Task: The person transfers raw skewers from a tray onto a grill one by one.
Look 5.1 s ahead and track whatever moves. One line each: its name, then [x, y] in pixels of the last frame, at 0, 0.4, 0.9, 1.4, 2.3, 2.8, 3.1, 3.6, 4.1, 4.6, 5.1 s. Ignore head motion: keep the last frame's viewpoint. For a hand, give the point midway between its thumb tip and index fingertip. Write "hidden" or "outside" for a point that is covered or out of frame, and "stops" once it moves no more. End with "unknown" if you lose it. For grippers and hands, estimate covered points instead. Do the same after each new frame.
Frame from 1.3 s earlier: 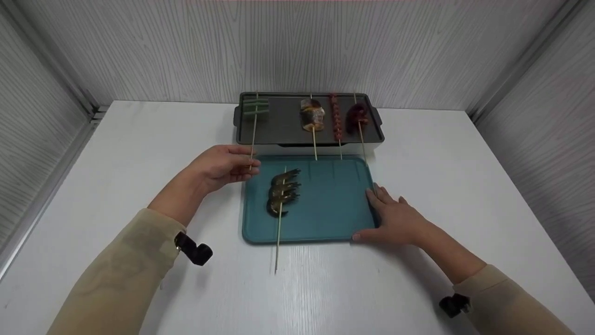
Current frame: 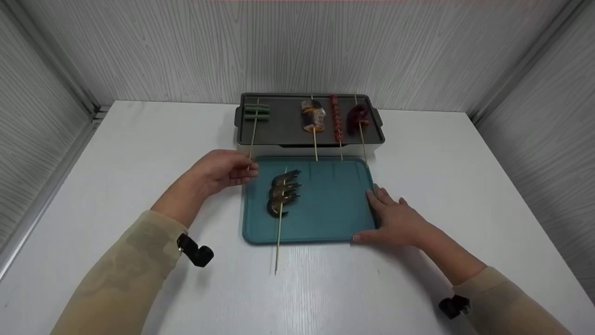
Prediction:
left hand: [249, 156] [242, 168] [250, 207] [257, 232] [268, 239] [273, 240] stops

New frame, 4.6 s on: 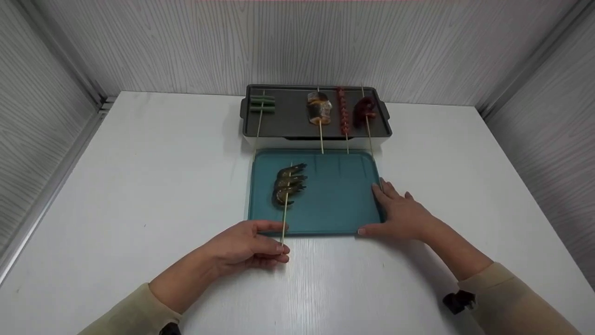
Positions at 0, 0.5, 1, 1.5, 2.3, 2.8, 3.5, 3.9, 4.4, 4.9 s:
shrimp skewer: [288, 185] [288, 184] [287, 183] [289, 177] [287, 146] [288, 118] [291, 96] [291, 97] [292, 101] [292, 106]
left hand: [282, 234] [282, 233] [281, 233] [281, 231] [279, 204] [282, 173] [290, 143] [292, 139] stops

